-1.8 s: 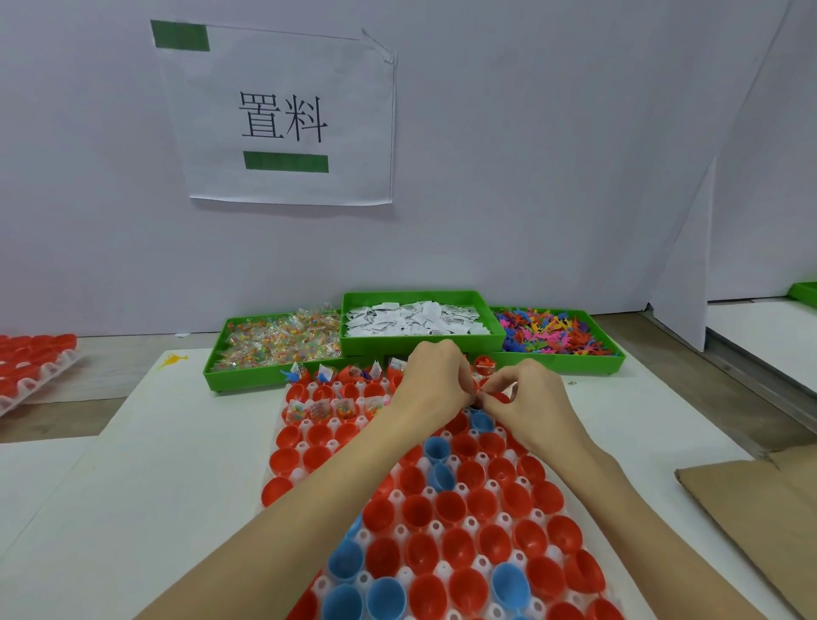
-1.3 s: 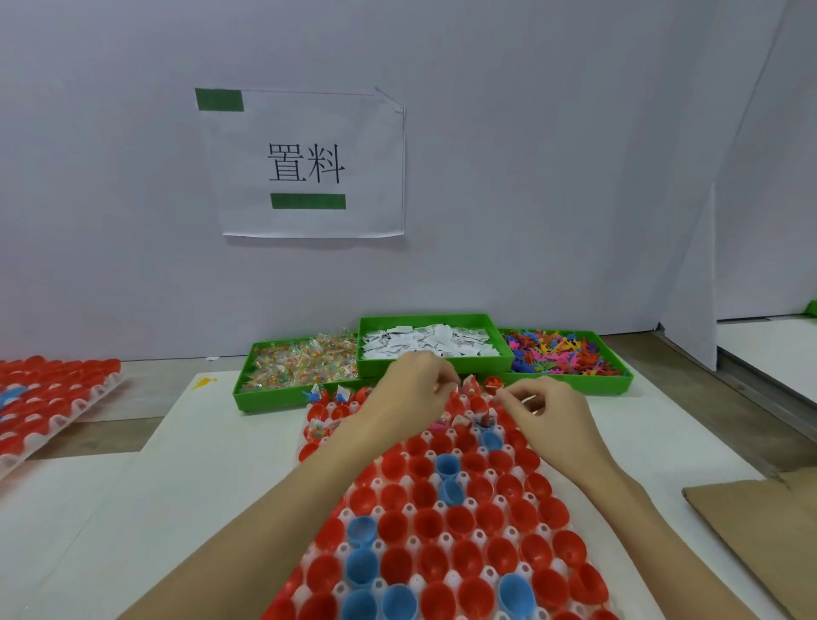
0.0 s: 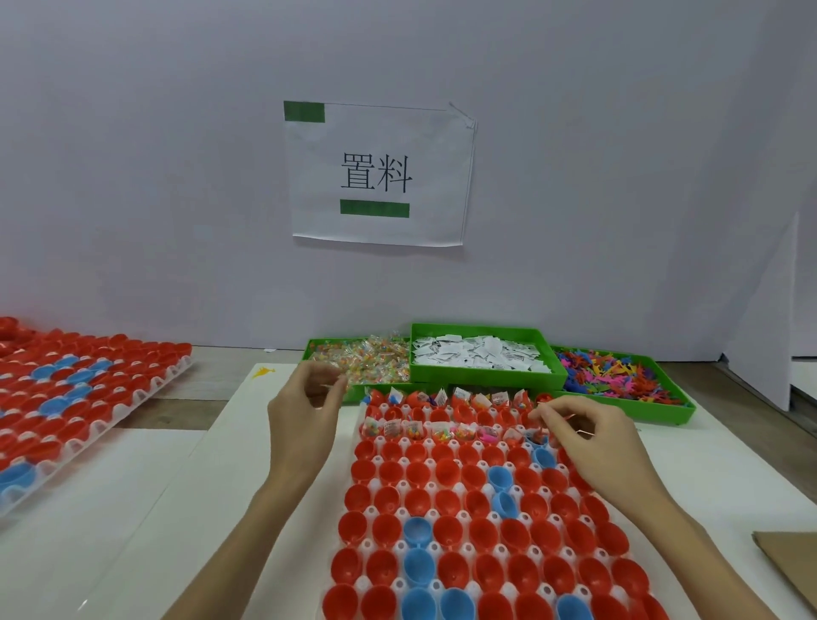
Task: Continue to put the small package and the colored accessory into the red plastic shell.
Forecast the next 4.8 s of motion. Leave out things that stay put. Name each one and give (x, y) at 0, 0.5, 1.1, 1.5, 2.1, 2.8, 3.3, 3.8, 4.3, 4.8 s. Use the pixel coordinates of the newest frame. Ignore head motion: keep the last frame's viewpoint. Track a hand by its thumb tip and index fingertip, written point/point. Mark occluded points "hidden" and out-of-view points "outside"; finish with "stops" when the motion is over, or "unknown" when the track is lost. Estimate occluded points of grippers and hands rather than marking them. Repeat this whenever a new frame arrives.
small clear candy package: (334, 372) (348, 410) hidden hidden hidden (341, 395) (343, 391) (343, 390) (365, 374) (456, 434)
white folded paper slip: hidden hidden hidden hidden hidden hidden hidden (490, 344) (483, 346) (455, 423)
left hand: (344, 378)/(338, 373) (339, 406)/(353, 390) (347, 407)/(364, 395) (338, 409)/(361, 394) (341, 411)/(364, 389) (339, 397)/(345, 382) (342, 396)/(347, 380) (343, 396)/(347, 380) (365, 382)/(361, 358) (462, 442)/(457, 420)
right hand: (541, 411)/(531, 419) (393, 375)/(370, 372) (378, 384)/(374, 384) (379, 379)/(376, 380) (369, 382)/(372, 387) (481, 360)/(481, 358) (477, 362)/(488, 359) (490, 341)/(490, 342) (479, 341)/(485, 346) (452, 407)/(447, 413)

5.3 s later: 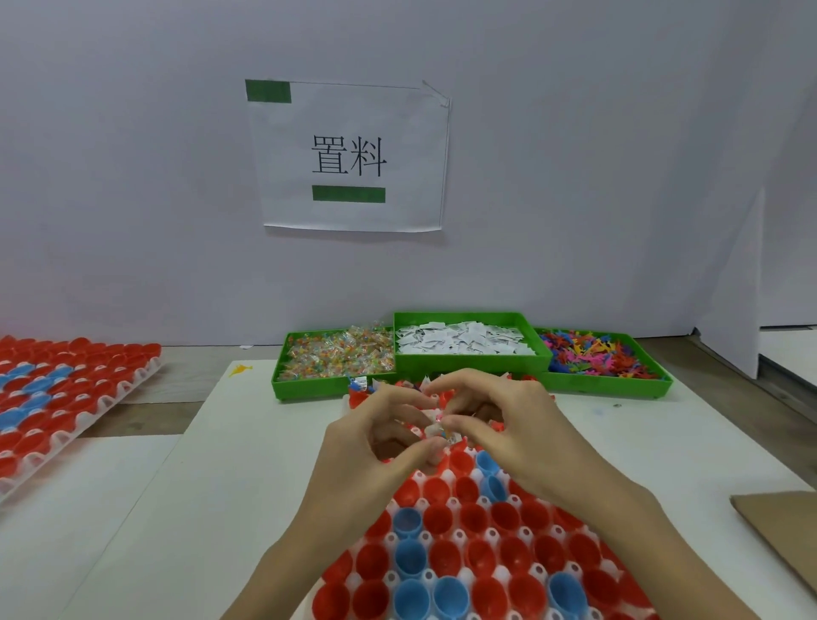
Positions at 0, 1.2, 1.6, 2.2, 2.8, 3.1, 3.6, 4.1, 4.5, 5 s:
small clear candy package: (435, 432) (408, 421) (429, 435) (437, 443) (554, 397) (546, 407) (548, 413) stops
white folded paper slip: (435, 428) (407, 419) (428, 434) (438, 443) (555, 397) (547, 405) (547, 411) (547, 417) stops
dark blue plastic accessory: hidden (552, 336) (431, 421) (438, 440) (556, 394) (548, 403) (548, 409) (548, 414) stops
left hand: (446, 440)/(433, 401) (420, 429)/(410, 414) (440, 446)/(431, 425) (437, 457)/(433, 435) (555, 397)/(547, 389) (544, 411)/(542, 407) (546, 406)/(542, 408) (538, 402)/(544, 400) (342, 328)/(348, 319) (320, 359)/(324, 366)
right hand: (440, 418)/(422, 390) (555, 334)/(557, 331) (440, 427)/(433, 415) (437, 453)/(435, 436) (565, 399)/(560, 390) (550, 412)/(549, 402) (550, 408)/(544, 409) (551, 408)/(549, 409) (564, 386)/(548, 390) (552, 388)/(539, 393)

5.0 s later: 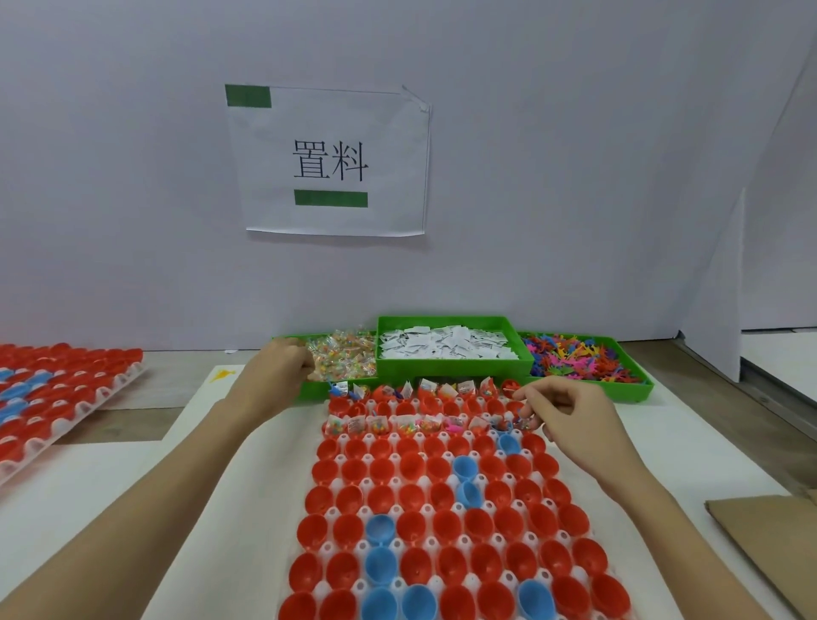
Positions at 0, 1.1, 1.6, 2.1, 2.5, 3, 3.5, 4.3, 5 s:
small clear candy package: (311, 363) (316, 410) (319, 415) (327, 411) (373, 444) (387, 443) (381, 445) (348, 427) (345, 429)
white folded paper slip: hidden hidden (447, 337) (418, 361) (384, 436) (389, 433) (385, 453) (352, 428) (348, 430)
left hand: (301, 364)/(305, 371) (318, 419)/(324, 396) (318, 422)/(324, 402) (332, 416)/(330, 401) (381, 456)/(375, 438) (382, 459)/(382, 437) (375, 449)/(378, 424) (356, 434)/(355, 416) (354, 434)/(352, 420)
right hand: (529, 393)/(516, 398) (430, 355)/(446, 351) (443, 333)/(447, 334) (421, 348)/(423, 344) (385, 423)/(388, 418) (397, 431)/(383, 422) (391, 433)/(384, 433) (545, 367)/(544, 365) (529, 326)/(528, 322)

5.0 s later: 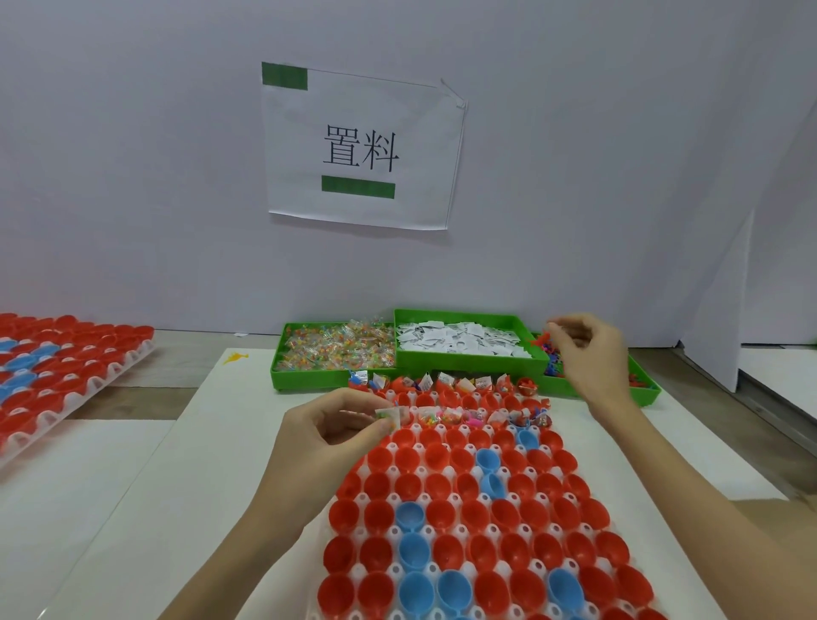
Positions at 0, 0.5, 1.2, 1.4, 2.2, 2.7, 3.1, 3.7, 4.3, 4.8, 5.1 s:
small clear candy package: (387, 415) (435, 457) (438, 473) (433, 463) (380, 415) (374, 413) (369, 413) (373, 411) (354, 436) (351, 454) (352, 458)
white folded paper slip: (389, 417) (436, 457) hidden hidden (381, 416) (375, 415) (371, 413) (374, 413) (356, 440) (351, 455) (353, 459)
red plastic accessory: (545, 335) (438, 423) (432, 436) (433, 440) (409, 484) (409, 484) (405, 476) (367, 396) (352, 431) (350, 450) (350, 451)
left hand: (396, 421)/(394, 407) (441, 460)/(446, 444) (430, 467)/(439, 470) (424, 474)/(437, 466) (373, 424)/(381, 411) (375, 420)/(378, 407) (368, 420)/(373, 408) (370, 414)/(363, 385) (354, 446)/(351, 421) (347, 461)/(349, 453) (342, 454)/(353, 447)
right hand: (552, 326)/(550, 322) (445, 411)/(440, 405) (441, 424)/(433, 413) (441, 432)/(436, 418) (586, 342)/(589, 342) (419, 468)/(406, 458) (402, 474)/(396, 469) (373, 399)/(375, 394) (353, 441)/(356, 427) (350, 455)/(350, 443) (353, 446)/(343, 446)

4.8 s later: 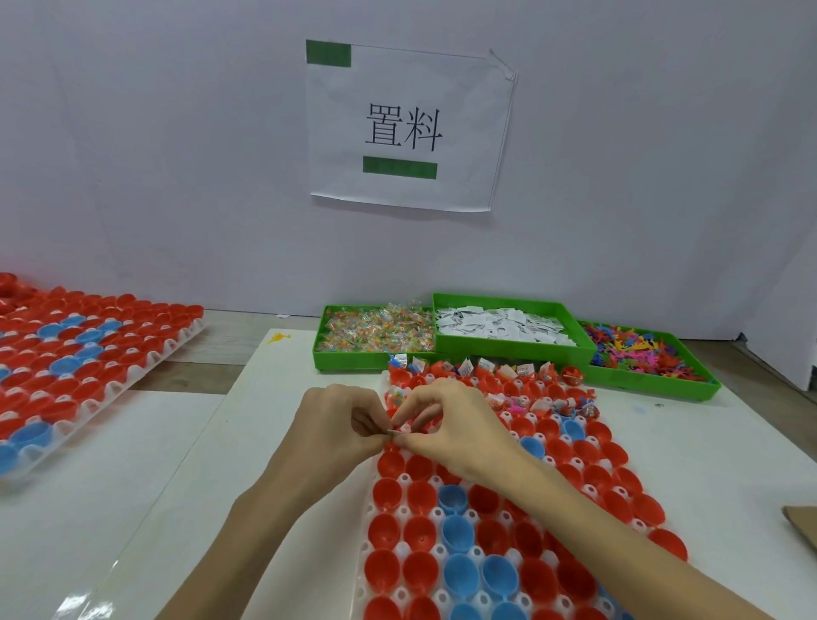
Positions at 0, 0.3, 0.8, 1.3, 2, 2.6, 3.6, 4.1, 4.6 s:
small clear candy package: hidden hidden hidden hidden hidden (382, 329) (439, 376) (443, 383) (438, 384)
left hand: (390, 441)/(392, 433) (385, 434)/(396, 428) (384, 442)/(392, 435) (380, 438)/(390, 433) (356, 384)/(371, 374) (377, 333)/(375, 331) (437, 386)/(437, 362) (437, 380)/(456, 371) (439, 382)/(458, 376)
right hand: (392, 436)/(392, 424) (395, 427)/(385, 426) (401, 434)/(390, 428) (399, 434)/(395, 432) (568, 356)/(544, 380) (583, 354)/(560, 378) (597, 363)/(580, 363) (635, 359)/(617, 344) (620, 351)/(624, 352)

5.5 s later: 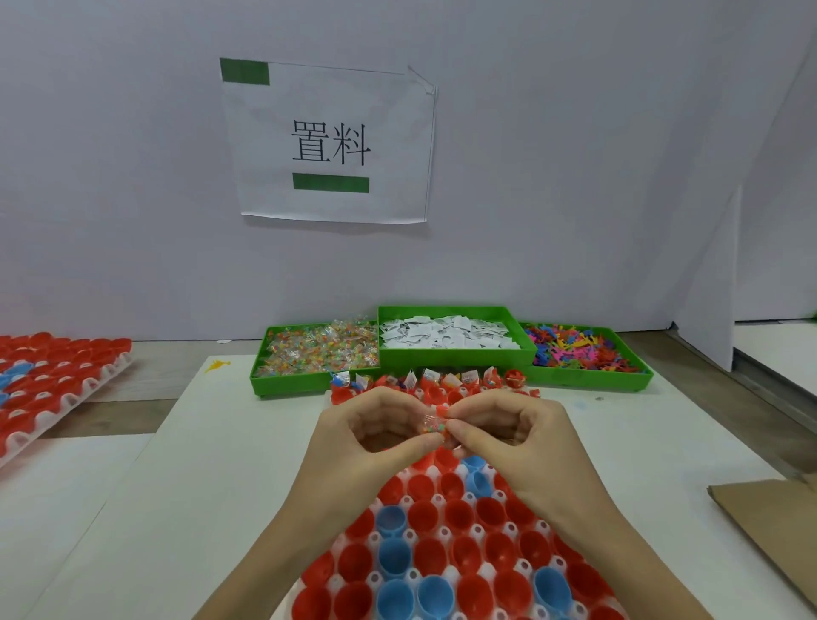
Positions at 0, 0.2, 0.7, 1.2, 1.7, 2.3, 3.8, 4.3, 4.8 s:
small clear candy package: (431, 424) (437, 432) (410, 411) (397, 414) (393, 407) (417, 418) (369, 401) (358, 455) (359, 454)
red plastic accessory: (442, 412) (436, 413) (411, 405) (395, 408) (393, 402) (419, 414) (367, 398) (358, 451) (359, 448)
white folded paper slip: hidden hidden hidden (461, 338) (456, 330) (442, 401) (371, 397) (359, 456) (360, 456)
left hand: (444, 439)/(433, 412) (447, 443)/(437, 393) (418, 420)/(408, 403) (405, 424)/(396, 404) (405, 417)/(398, 391) (427, 433)/(415, 414) (361, 402)/(359, 380) (364, 444)/(363, 427) (364, 456)/(356, 433)
right hand: (453, 428)/(448, 417) (449, 426)/(443, 415) (445, 368)/(431, 363) (456, 342)/(464, 336) (460, 328)/(467, 327) (456, 401)/(450, 389) (375, 402)/(375, 393) (354, 456)/(352, 449) (367, 451)/(362, 439)

